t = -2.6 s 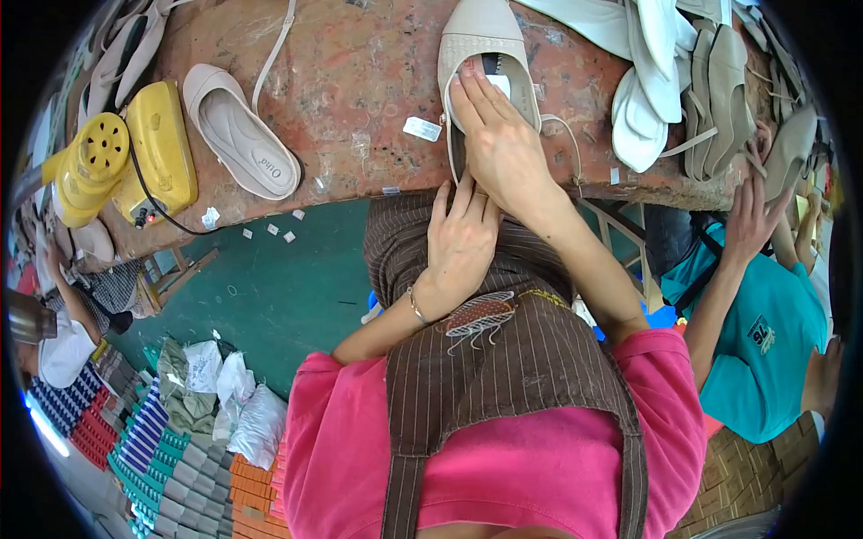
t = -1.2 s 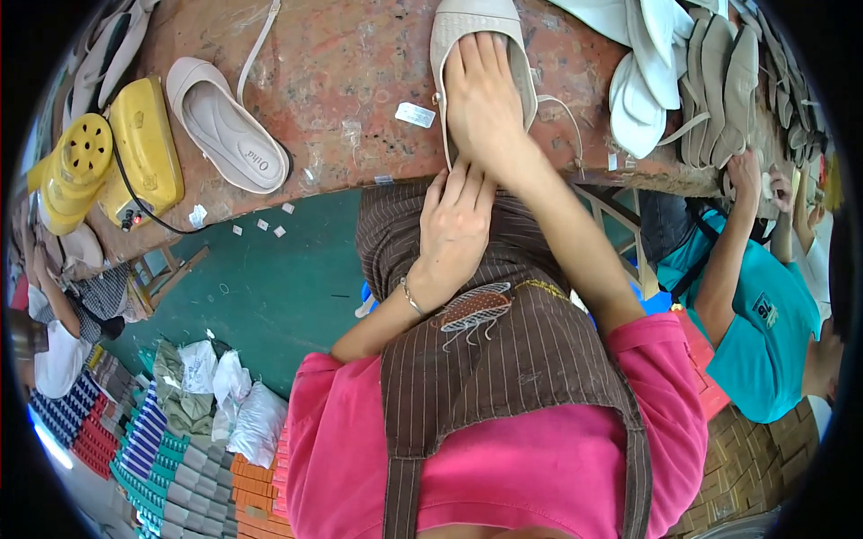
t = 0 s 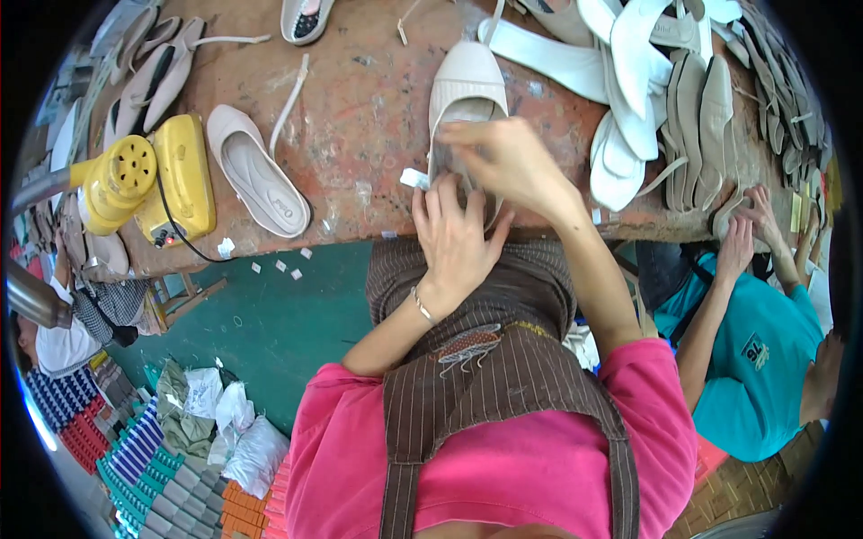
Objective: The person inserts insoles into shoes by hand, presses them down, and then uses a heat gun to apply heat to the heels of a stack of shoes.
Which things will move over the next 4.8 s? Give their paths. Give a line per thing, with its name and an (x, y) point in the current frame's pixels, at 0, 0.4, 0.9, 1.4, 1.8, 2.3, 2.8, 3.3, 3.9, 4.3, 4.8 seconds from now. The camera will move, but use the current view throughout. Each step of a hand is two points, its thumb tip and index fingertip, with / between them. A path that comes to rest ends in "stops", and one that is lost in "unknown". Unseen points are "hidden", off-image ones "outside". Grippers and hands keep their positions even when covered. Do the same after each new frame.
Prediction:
beige slingback shoe: (467, 121) (206, 116) (234, 153) stops
beige slingback shoe: (306, 19) (306, 19) (306, 19) outside (387, 128) (447, 198) (435, 199) (439, 199) (481, 137) stops
white and beige insole: (465, 128) (223, 144) (238, 176) (233, 190) stops
white and beige insole: (546, 58) (554, 44) (616, 83) (576, 176) (629, 168) (468, 194) (425, 196) (432, 197) (475, 181) (468, 137) (468, 139)
left hand: (496, 215)/(481, 193) (298, 182)/(289, 177) (280, 210)/(270, 215) (333, 20)/(307, 9) (343, 203)/(341, 191) (370, 227)/(338, 195) (371, 207)/(353, 192) (352, 193)/(351, 197) (496, 271)/(488, 242) (495, 272)/(493, 227) (494, 266)/(492, 222)
right hand: (475, 134)/(461, 114) (556, 75)/(557, 57) (609, 73)/(571, 54) (576, 133)/(510, 141) (648, 136)/(595, 113) (445, 222)/(426, 208) (409, 213)/(394, 200) (421, 227)/(403, 209) (494, 205)/(488, 189) (472, 164)/(473, 126) (461, 150)/(472, 125)

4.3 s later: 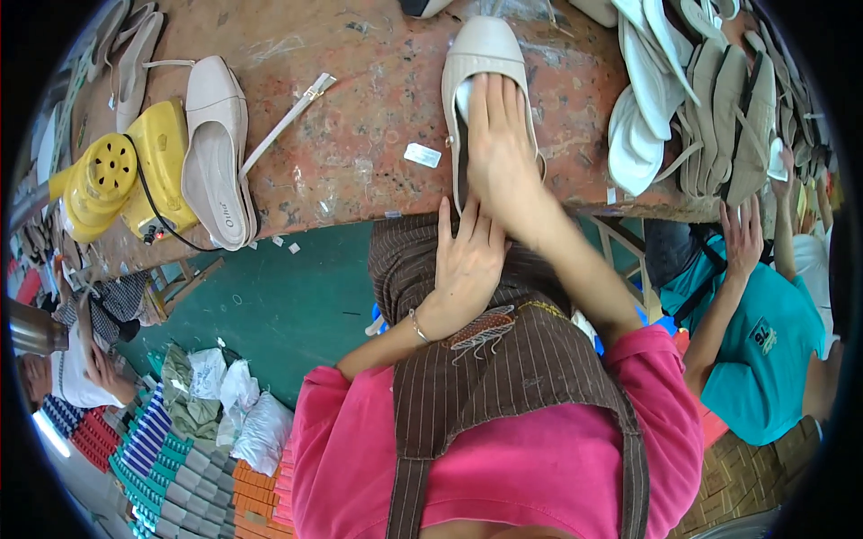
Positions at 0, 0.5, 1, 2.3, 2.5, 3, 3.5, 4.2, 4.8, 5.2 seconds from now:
beige slingback shoe: (488, 105) (491, 101) (473, 98) (190, 162) stops
beige slingback shoe: (425, 7) (425, 7) (425, 7) outside (419, 140) (439, 156) (419, 147) (433, 136) (490, 96) (489, 95)
white and beige insole: (475, 108) (471, 110) (467, 113) (193, 185) stops
white and beige insole: (670, 47) (670, 47) (670, 47) (622, 170) (612, 155) (461, 159) (422, 148) (435, 136) (506, 169) (489, 105)
left hand: (501, 248)/(500, 202) (500, 242)/(498, 196) (488, 185)/(480, 167) (384, 31)/(371, 11) (435, 168)/(421, 146) (329, 176)/(311, 152) (350, 143)/(328, 133) (336, 137)/(333, 149) (512, 245)/(509, 208) (506, 243)/(504, 200)
right hand: (477, 136)/(477, 94) (464, 119)/(476, 92) (549, 77)/(541, 66) (660, 137)/(616, 118) (644, 123)/(599, 99) (440, 175)/(420, 161) (389, 156)/(376, 141) (425, 156)/(409, 131) (528, 202)/(514, 163) (481, 121)/(464, 78)

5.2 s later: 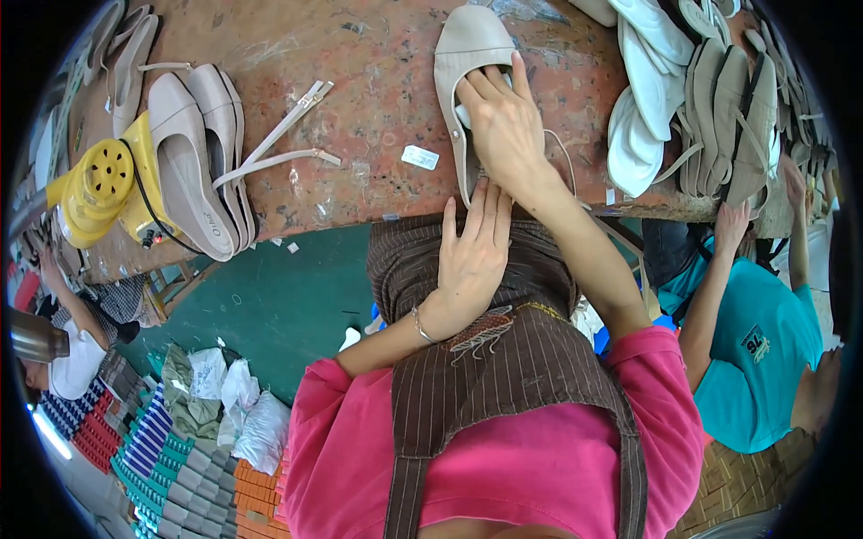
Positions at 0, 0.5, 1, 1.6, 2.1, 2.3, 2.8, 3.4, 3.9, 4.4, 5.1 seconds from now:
beige slingback shoe: (218, 135) (218, 135) (218, 135) (218, 135) (253, 142) (247, 145) (228, 154) (180, 328) (140, 291) (136, 294) (128, 295)
beige slingback shoe: (189, 166) (189, 166) (189, 166) (189, 166) (229, 172) (213, 207) (189, 280) (178, 346) (140, 310) (135, 317) (133, 324)
beige slingback shoe: (483, 97) (479, 99) (481, 101) (484, 110) (367, 58) (217, 173) (237, 195) (180, 355) (142, 325) (137, 334) (140, 344)
beige slingback shoe: (237, 146) (237, 146) (237, 146) hidden hidden hidden hidden (186, 313) (145, 278) (139, 280) (130, 281)
white and beige insole: (191, 191) (191, 191) (191, 191) (191, 191) (239, 183) hidden hidden hidden hidden hidden hidden
white and beige insole: (483, 108) (475, 97) (481, 115) (487, 136) (377, 96) (232, 190) (257, 211) hidden hidden hidden hidden
left hand: (502, 244)/(499, 201) (499, 240)/(501, 199) (499, 237)/(502, 190) (348, 193)/(311, 180) (262, 214)/(256, 205) (282, 235)/(277, 214) (252, 245)/(266, 210) (212, 366)/(201, 348) (161, 328)/(156, 306) (163, 328)/(151, 308) (148, 330)/(132, 303)
right hand: (476, 123)/(458, 81) (474, 139)/(472, 101) (468, 93)/(470, 84) (514, 131)/(516, 96) (405, 100)/(399, 71) (249, 167)/(248, 141) (302, 280)/(262, 186) (308, 194)/(275, 152) unknown

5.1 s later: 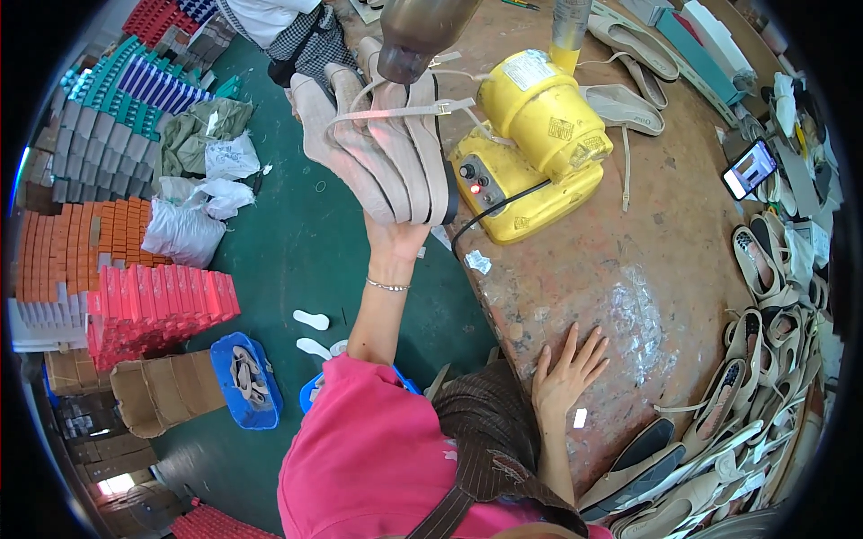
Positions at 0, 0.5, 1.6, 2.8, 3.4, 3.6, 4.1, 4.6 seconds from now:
pair of nested beige shoes: (631, 472) (631, 472) (631, 472) (606, 394) (586, 357) (586, 360) (608, 359) (606, 348)
stack of nested beige shoes: (670, 508) (670, 508) (670, 508) (670, 523) (670, 512) (665, 515) (708, 498) (637, 396)
left hand: (363, 169)/(393, 141) (371, 158)/(398, 123) (362, 80)/(372, 75) (581, 411)/(591, 384) (567, 375)/(573, 343) (569, 393)/(578, 348) (600, 407)/(599, 347) (574, 383)/(557, 305)

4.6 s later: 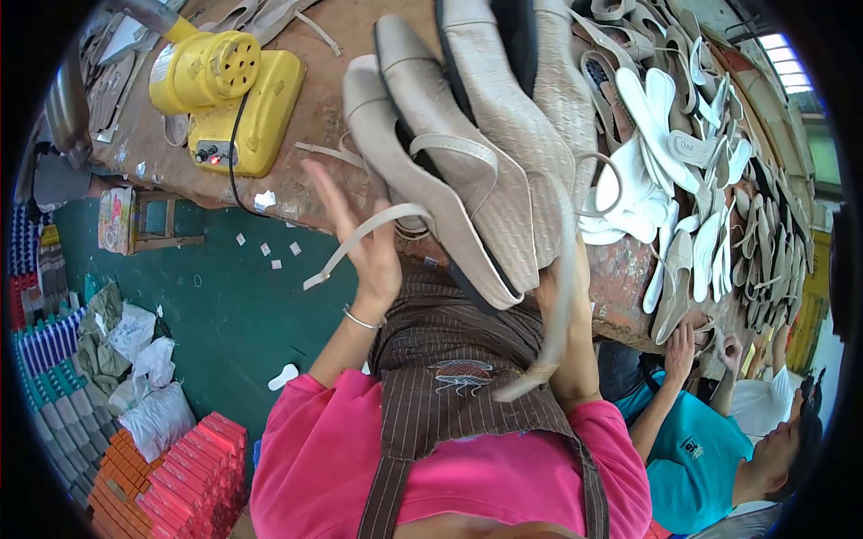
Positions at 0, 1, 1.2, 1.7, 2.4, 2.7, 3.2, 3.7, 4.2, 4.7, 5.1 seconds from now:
pair of nested beige shoes: (424, 153) (389, 144) stops
stack of nested beige shoes: (472, 148) (276, 242) (224, 241) (159, 217) (145, 200) (144, 190) (148, 197) (149, 245) (259, 267) outside outside
left hand: (384, 195)/(317, 161) (212, 306)/(222, 251) (185, 321)/(190, 279) (131, 292)/(135, 250) (112, 265)/(120, 232) (109, 246)/(115, 212) (110, 266)/(117, 232) (125, 310)/(126, 266) (174, 275)/(194, 218) outside (303, 169)/(294, 152)
right hand: (538, 206)/(535, 188) (342, 80)/(274, 118) (389, 119)/(323, 171) (531, 151)/(515, 150) (531, 152)/(514, 152) (530, 150)/(514, 152) (528, 151)/(513, 153) (525, 151)/(510, 154) (509, 153)/(493, 158) (488, 166)/(474, 164) (431, 198)/(436, 168)

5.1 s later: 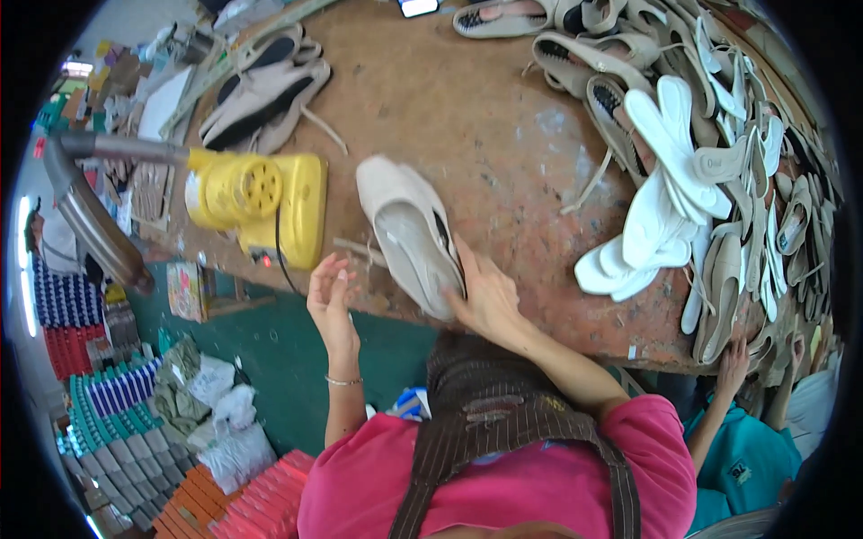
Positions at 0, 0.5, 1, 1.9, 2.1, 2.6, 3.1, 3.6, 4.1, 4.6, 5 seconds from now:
pair of nested beige shoes: (411, 236) (357, 316) (230, 334) (209, 305) (213, 321) (387, 306) hidden hidden hidden hidden hidden
stack of nested beige shoes: (720, 294) (720, 294) (720, 294) (720, 294) (720, 294) (720, 294) (720, 294) (720, 294) (720, 294) (730, 282) (561, 248)
left hand: (341, 269)/(331, 252) (293, 348)/(329, 289) (215, 386)/(208, 342) (190, 359)/(185, 320) (194, 374)/(189, 338) (371, 297)/(378, 268) (320, 191)/(304, 162) (485, 315)/(473, 274) outside outside (444, 415)/(467, 272)
right hand: (460, 275)/(462, 244) (427, 317)/(409, 312) (492, 278)/(483, 273) (503, 265)/(492, 269) (501, 265)/(491, 270) (489, 270)/(478, 273) (477, 282)/(465, 281) (627, 334)/(628, 320) (693, 336)/(726, 333) (713, 336)/(729, 334) (606, 375)/(618, 339)

